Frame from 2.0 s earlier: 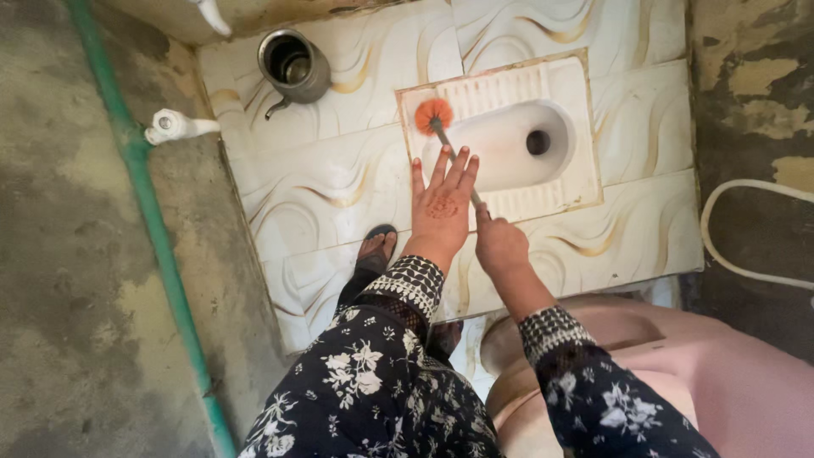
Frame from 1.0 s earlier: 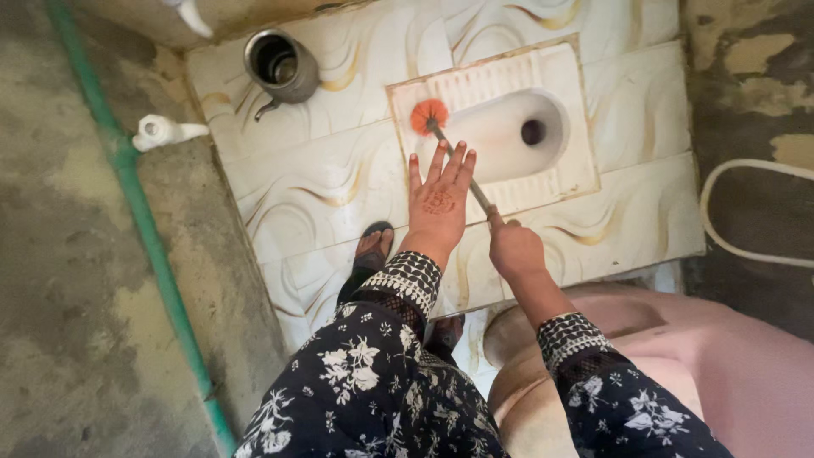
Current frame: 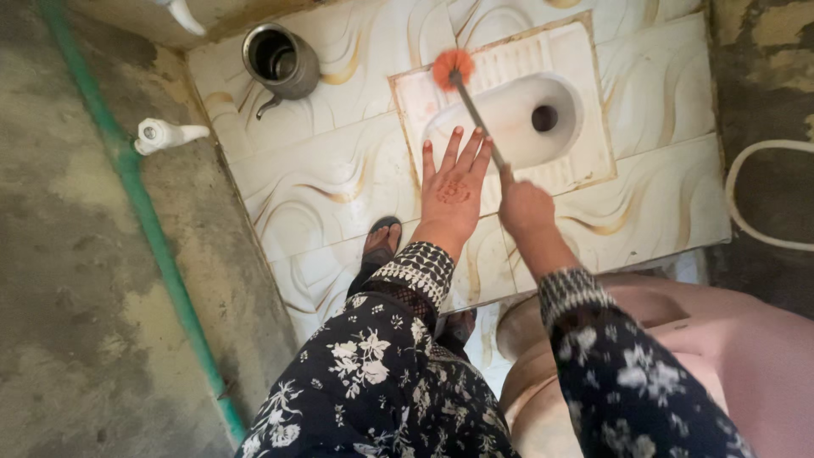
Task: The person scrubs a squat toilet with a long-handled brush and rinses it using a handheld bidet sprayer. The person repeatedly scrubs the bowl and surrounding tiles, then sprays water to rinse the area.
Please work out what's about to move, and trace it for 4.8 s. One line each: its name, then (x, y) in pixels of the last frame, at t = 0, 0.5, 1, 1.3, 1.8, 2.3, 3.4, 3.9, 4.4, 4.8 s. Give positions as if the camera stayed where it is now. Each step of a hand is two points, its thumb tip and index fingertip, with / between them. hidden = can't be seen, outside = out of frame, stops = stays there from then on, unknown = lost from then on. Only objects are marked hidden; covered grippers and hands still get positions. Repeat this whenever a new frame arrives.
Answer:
toilet brush with orange bristles: (478, 121) (496, 115) (494, 117) (496, 119) (504, 116) (513, 116) (553, 92) (560, 98) (563, 96) (570, 111)
left hand: (467, 177)/(486, 140) (464, 175)/(482, 137) (465, 177)/(487, 137) (469, 173)/(490, 135) (472, 175)/(492, 136) (474, 176)/(496, 137) (475, 175)/(498, 135) (474, 178)/(498, 140) (476, 180)/(504, 141) (479, 177)/(505, 139)
right hand: (513, 194)/(509, 162) (524, 188)/(523, 157) (522, 193)/(520, 159) (524, 190)/(524, 160) (528, 190)/(531, 159) (538, 191)/(539, 161) (561, 157)/(566, 140) (563, 168)/(574, 148) (564, 168)/(576, 147) (570, 174)/(581, 160)

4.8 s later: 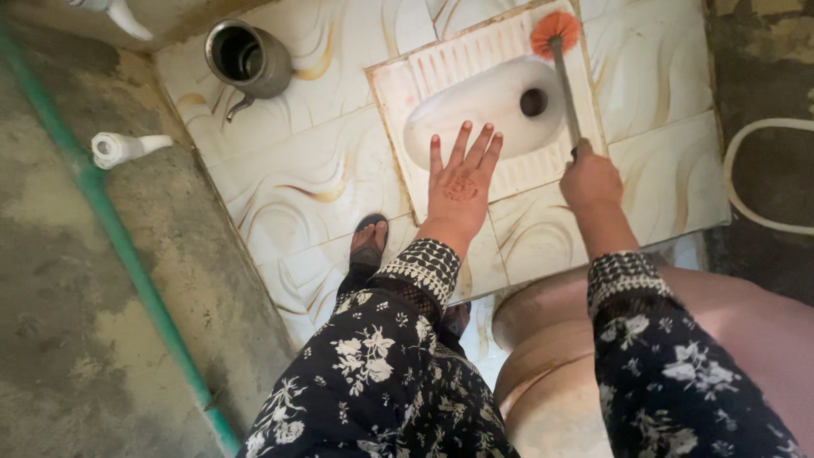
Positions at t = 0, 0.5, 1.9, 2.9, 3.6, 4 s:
toilet brush with orange bristles: (567, 95) (524, 168) (553, 150) (671, 120) (771, 92) (752, 91)
left hand: (472, 176)/(497, 134) (475, 180)/(499, 142) (518, 186)/(546, 153) (684, 146)/(699, 125) (760, 122)/(779, 97) (780, 126)/(791, 101)
right hand: (569, 163)/(581, 147) (532, 209)/(538, 203) (577, 182)/(602, 176) (724, 119)/(749, 123) outside outside

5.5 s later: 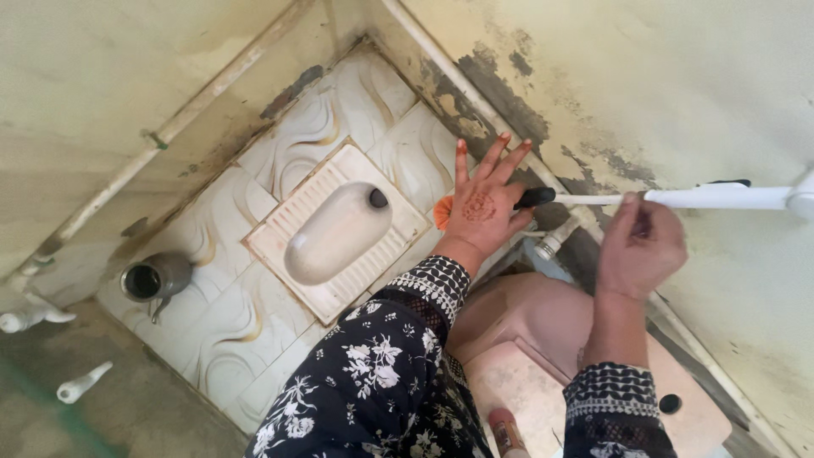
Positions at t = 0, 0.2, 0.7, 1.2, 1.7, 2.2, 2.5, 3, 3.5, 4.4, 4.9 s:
toilet brush with orange bristles: (496, 204) (505, 206) (522, 207) (518, 209) (506, 205) (455, 203) (411, 205) (351, 211) (311, 227) (302, 240) (303, 241)
white handheld bidet sprayer: (730, 197) (730, 197) (743, 192) (733, 200) (678, 205) (569, 189) (517, 186) (435, 207) (401, 218) (390, 218) (404, 213)
left hand: (525, 217)/(520, 205) (538, 219)/(531, 207) (556, 219)/(548, 210) (554, 223)/(544, 212) (538, 222)/(531, 210) (485, 217)/(477, 203) (441, 222)/(435, 208) (384, 237)/(377, 218) (342, 249)/(335, 234) (333, 257)/(324, 241) (330, 261)/(322, 250)
right hand: (633, 196)/(630, 207) (670, 199)/(663, 207) (727, 184)/(755, 185) (733, 195)/(734, 193) (673, 196)/(679, 192) (558, 182)/(569, 178) (506, 184)/(518, 172) (421, 212)/(428, 194) (385, 234)/(394, 209) (378, 230)/(397, 192) (403, 229)/(414, 190)

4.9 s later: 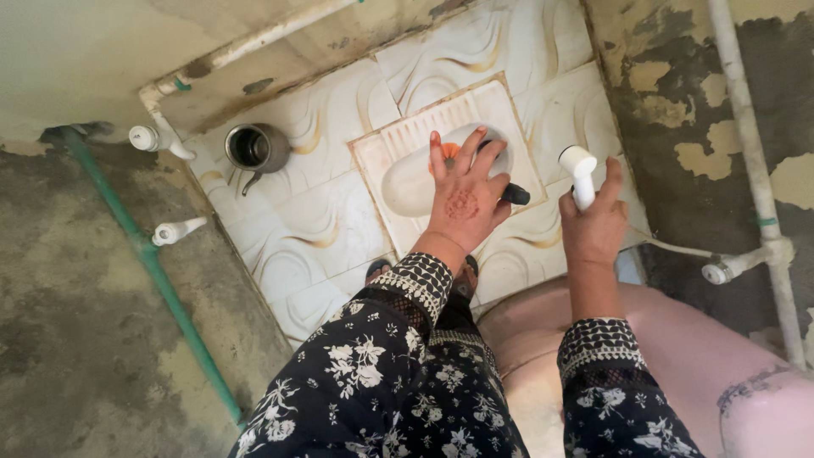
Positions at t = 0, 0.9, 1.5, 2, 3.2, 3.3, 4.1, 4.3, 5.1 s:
toilet brush with orange bristles: (482, 176) (475, 179) (480, 179) (484, 182) (476, 177) (483, 168) (480, 148) (487, 136) (491, 146)
white handheld bidet sprayer: (581, 181) (581, 196) (571, 186) (573, 181) (570, 169) (567, 168) (575, 166) stops
left hand: (504, 208)/(501, 193) (496, 216)/(492, 199) (486, 213)/(496, 196) (485, 221)/(494, 206) (464, 217)/(474, 208) (472, 207)/(484, 197) (472, 189)/(483, 177) (478, 175)/(489, 167) (480, 189)/(489, 180)
right hand: (571, 197)/(614, 160) (570, 213)/(602, 179) (566, 207)/(597, 176) (567, 202)/(598, 173) (563, 188)/(591, 160) stops

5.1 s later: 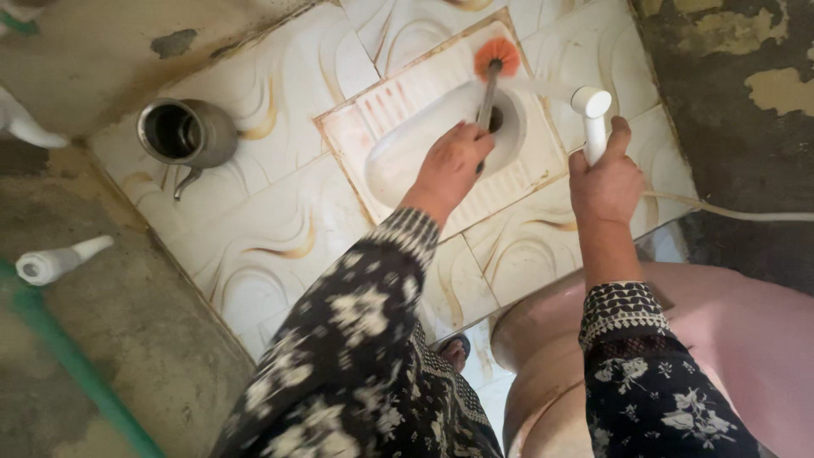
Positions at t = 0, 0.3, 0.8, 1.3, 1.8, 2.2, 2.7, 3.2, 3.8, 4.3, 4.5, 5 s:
toilet brush with orange bristles: (488, 102) (489, 91) (444, 119) (433, 138) (405, 160) (398, 172) (396, 177) (383, 175) (366, 162) (357, 168) (365, 166) (407, 179)
white handheld bidet sprayer: (594, 129) (583, 127) (548, 144) (527, 148) (510, 153) (511, 150) (506, 151) (499, 152) (496, 154) (501, 151) (506, 150) (509, 145)
left hand: (475, 161)/(486, 148) (483, 139)/(498, 128) (445, 177)/(452, 164) (444, 187)/(447, 173) (423, 211)/(422, 197) (418, 222)/(420, 207) (417, 228)/(421, 214) (402, 223)/(407, 213) (390, 202)/(395, 193) (385, 218)/(387, 204) (392, 212)/(403, 202) (419, 225)/(428, 213)
right hand: (579, 154)/(620, 118) (572, 153)/(610, 115) (542, 170)/(575, 129) (522, 173)/(550, 132) (509, 178)/(533, 135) (508, 175)/(530, 132) (504, 176)/(525, 131) (499, 175)/(518, 133) (495, 176)/(514, 132) (498, 172)/(516, 132) (502, 174)/(521, 134) (506, 169)/(526, 129)

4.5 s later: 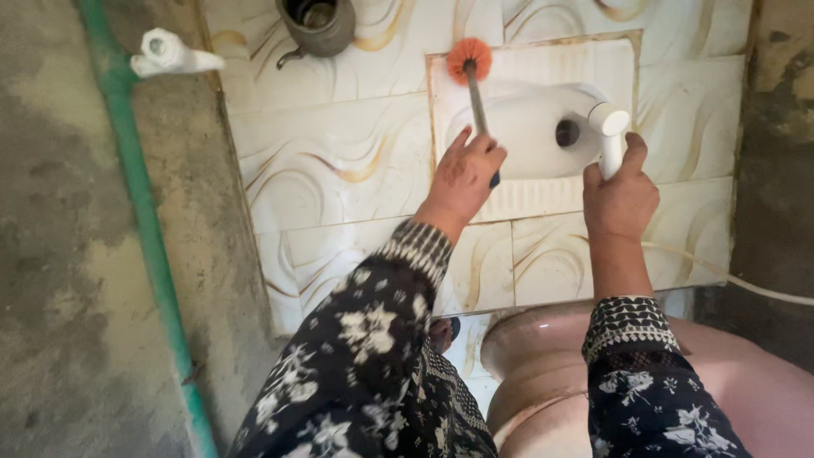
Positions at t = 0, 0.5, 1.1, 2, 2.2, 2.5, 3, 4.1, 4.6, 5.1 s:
toilet brush with orange bristles: (478, 111) (511, 138) (512, 139) (474, 114) (472, 142) (474, 138) (469, 143) (460, 237) (462, 275) (487, 286)
white handheld bidet sprayer: (612, 144) (616, 140) (606, 143) (592, 152) (587, 154) (575, 153) (567, 172) (560, 230) (560, 279) (582, 306)
left hand: (485, 165)/(500, 158) (503, 187)/(517, 178) (509, 180)/(521, 174) (479, 161)/(482, 155) (474, 194)/(478, 184) (476, 188)/(481, 178) (473, 204)/(480, 191) (460, 287)/(465, 280) (462, 323)/(469, 315) (483, 333)/(491, 323)
right hand: (596, 166)/(635, 133) (602, 163)/(641, 129) (597, 164)/(632, 129) (582, 174)/(615, 138) (578, 174)/(610, 138) (567, 175)/(599, 138) (563, 194)/(591, 159) (559, 248)/(586, 217) (560, 295)/(586, 267) (585, 323)/(611, 298)

